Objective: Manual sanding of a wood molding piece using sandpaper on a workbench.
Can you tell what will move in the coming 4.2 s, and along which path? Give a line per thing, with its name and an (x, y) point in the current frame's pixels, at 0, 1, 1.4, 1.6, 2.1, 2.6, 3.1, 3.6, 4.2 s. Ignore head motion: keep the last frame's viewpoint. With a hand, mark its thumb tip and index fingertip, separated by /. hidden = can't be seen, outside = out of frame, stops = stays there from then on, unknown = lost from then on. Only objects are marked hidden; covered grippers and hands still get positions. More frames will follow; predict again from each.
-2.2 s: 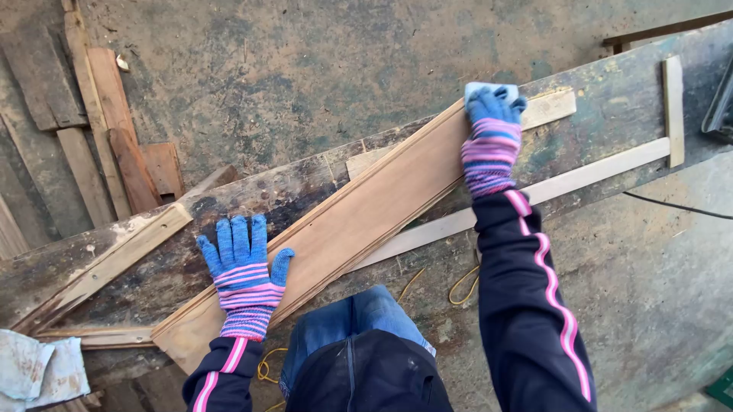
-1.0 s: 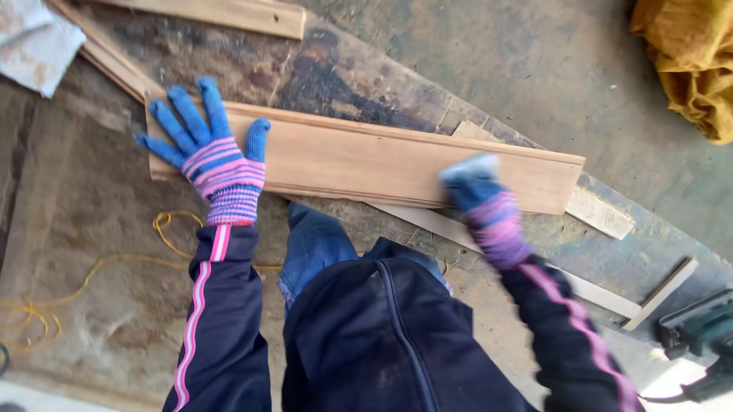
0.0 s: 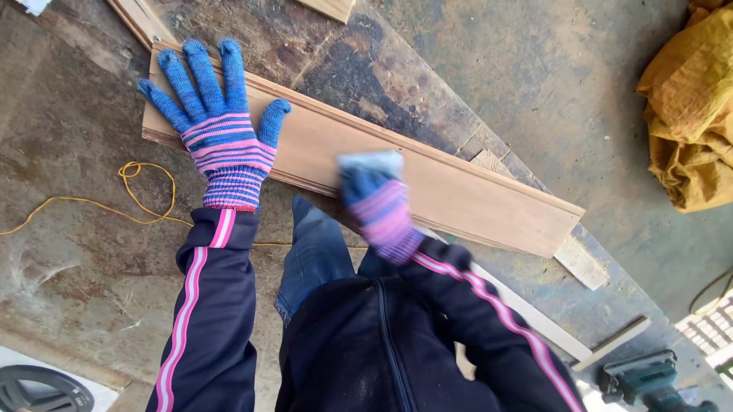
long wooden molding board: (361, 164) (367, 163) (381, 166) (366, 155) (363, 156) (359, 159) (346, 155) (328, 143) (331, 144)
small folded piece of sandpaper: (370, 166) (527, 196) (349, 143) (512, 177) (379, 147) (399, 157) (465, 191) (320, 115) (228, 97)
left hand: (286, 104)/(224, 42) (294, 102)/(234, 38) (296, 100)/(234, 37) (294, 98)/(234, 36) (294, 98)/(233, 36) (271, 93)/(205, 27) (145, 80)/(147, 105) (139, 68)/(152, 94) (146, 67)/(161, 89)
right hand: (353, 196)/(344, 177) (501, 214)/(501, 197) (360, 157)/(351, 136) (481, 203)/(485, 174) (366, 174)/(362, 152) (372, 175)/(377, 145) (451, 192)/(454, 182) (303, 135)/(291, 110) (220, 136)/(199, 107)

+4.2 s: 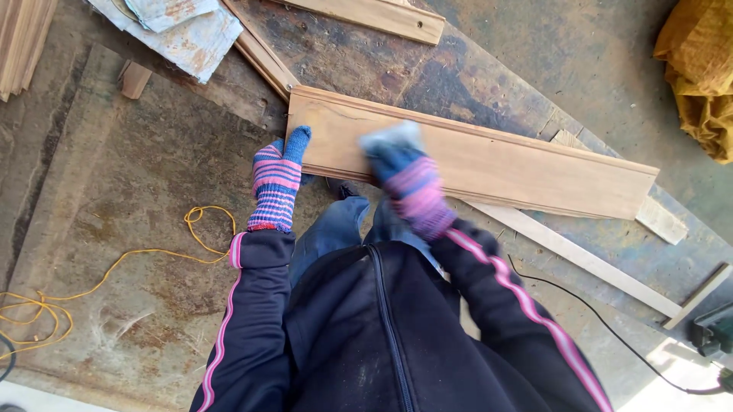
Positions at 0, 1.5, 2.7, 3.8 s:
long wooden molding board: (464, 161) (442, 167) (486, 148) (503, 139)
small folded piece of sandpaper: (391, 141) (504, 192) (382, 88) (386, 109)
left hand: (307, 131)/(301, 146) (295, 134)/(281, 150) (310, 134)/(294, 136) (324, 131)/(286, 140)
right hand: (384, 173)/(368, 154) (503, 220)/(486, 209) (364, 127)/(357, 92) (370, 142)/(380, 101)

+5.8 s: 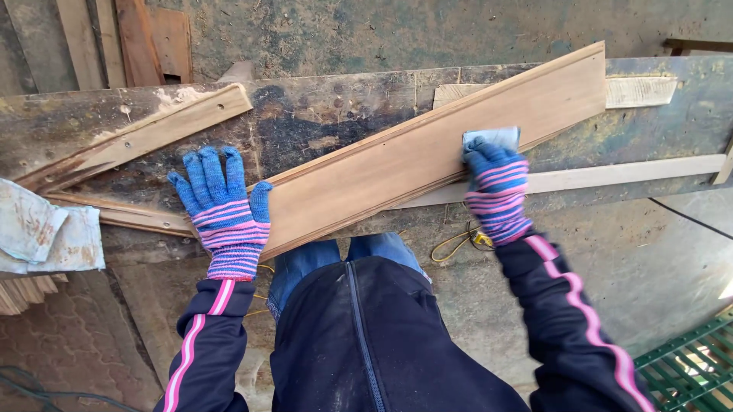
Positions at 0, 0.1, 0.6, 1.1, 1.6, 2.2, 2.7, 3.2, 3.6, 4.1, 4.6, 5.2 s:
long wooden molding board: (418, 154) (417, 153) (434, 156) (466, 156) (473, 158) (461, 177) (452, 201) (445, 243) (445, 243) (445, 243) (403, 188) (377, 185)
small folded piece of sandpaper: (490, 141) (417, 165) (562, 120) (607, 79) (464, 126) (467, 154) (405, 213) (607, 206) (557, 230) (523, 227) (510, 163) (418, 174)
left hand: (268, 186)/(230, 149) (267, 184)/(228, 150) (276, 187)/(237, 152) (275, 181)/(237, 153) (273, 190)/(232, 162) (269, 201)/(227, 175) (263, 218)/(213, 196) (346, 245)/(298, 242) (521, 235)/(505, 205) (498, 230)/(498, 227) (299, 211)/(236, 203) (286, 200)/(217, 190)
right hand: (467, 171)/(460, 152) (404, 201)/(395, 175) (518, 135)/(520, 132) (578, 88)/(581, 79) (451, 149)/(455, 125) (457, 178)/(452, 167) (401, 241)/(389, 233) (638, 210)/(617, 180) (606, 239)/(570, 225) (550, 252)/(522, 228) (502, 181)/(496, 171) (405, 192)/(409, 187)

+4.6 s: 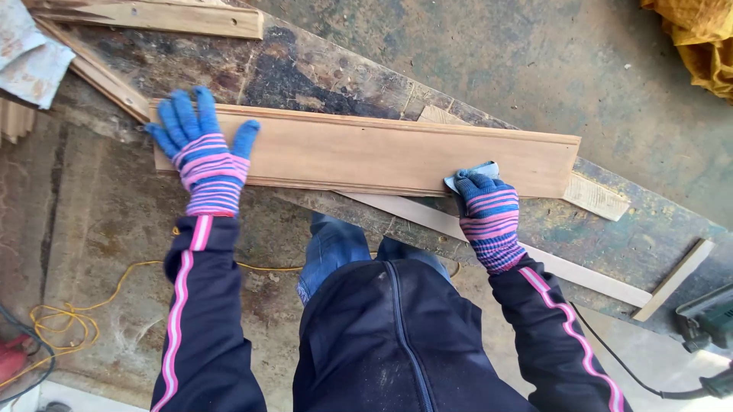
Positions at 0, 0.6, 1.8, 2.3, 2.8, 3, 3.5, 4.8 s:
long wooden molding board: (366, 156) (343, 138) (335, 125) (338, 130) (344, 130) (345, 135) (354, 132) (355, 142)
small folded piece of sandpaper: (472, 176) (388, 154) (442, 149) (421, 151) (362, 125) (522, 126) (492, 118) (481, 127)
left hand: (262, 130)/(205, 88) (255, 115)/(195, 69) (252, 108)/(192, 66) (254, 109)/(198, 66) (253, 107)/(198, 67) (257, 109)/(199, 69) (253, 102)/(198, 63) (184, 129)/(159, 126)
right hand: (459, 191)/(456, 178) (368, 164)/(374, 163) (425, 159)/(428, 155) (407, 163)/(404, 160) (340, 134)/(348, 138) (515, 127)/(521, 119) (478, 143)/(479, 114) (465, 129)/(471, 123)

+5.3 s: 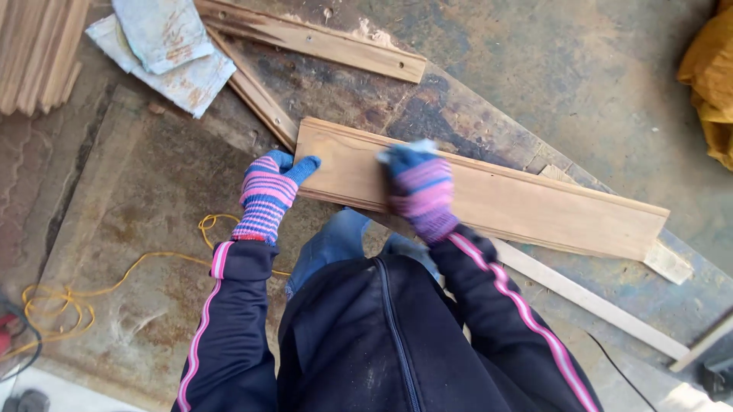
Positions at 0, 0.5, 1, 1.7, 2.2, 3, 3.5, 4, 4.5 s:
long wooden molding board: (475, 197) (452, 187) (441, 182) (447, 183) (449, 192) (453, 189) (464, 186) stops
small folded piece of sandpaper: (408, 151) (347, 143) (412, 179) (342, 178) (344, 188) (364, 190) (342, 176) (390, 191) (392, 193)
left hand: (317, 166)/(294, 167) (307, 161)/(287, 166) (305, 159)/(287, 164) (305, 157)/(282, 162) (307, 156)/(286, 170) (308, 155)/(287, 163) (308, 154)/(285, 164) stops
right hand: (396, 178)/(392, 154) (338, 168)/(327, 143) (404, 184)/(402, 177) (329, 189)/(334, 179) (329, 198)/(332, 193) (354, 216)/(350, 195) (331, 197)/(330, 188) (377, 224)/(375, 193) (377, 213)/(368, 196)

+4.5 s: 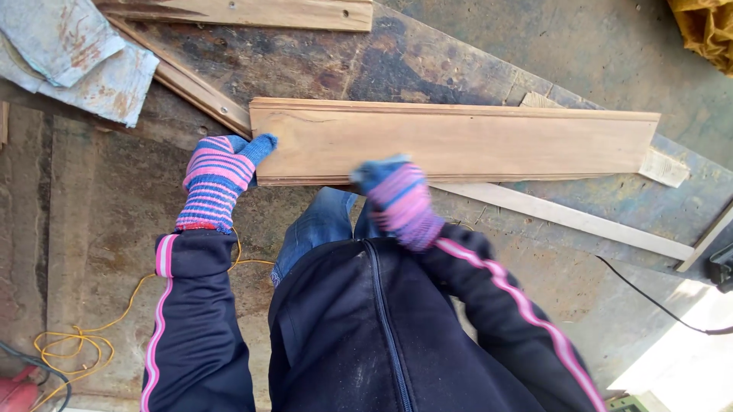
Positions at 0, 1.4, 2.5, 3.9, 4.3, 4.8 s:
small folded piece of sandpaper: (379, 169) (343, 147) (444, 124) (435, 119) (505, 123) (396, 138)
right hand: (368, 194)/(355, 178) (330, 160)/(339, 158) (437, 144)/(431, 123) (424, 145)/(430, 126) (498, 135)/(496, 121) (390, 166)/(380, 143)

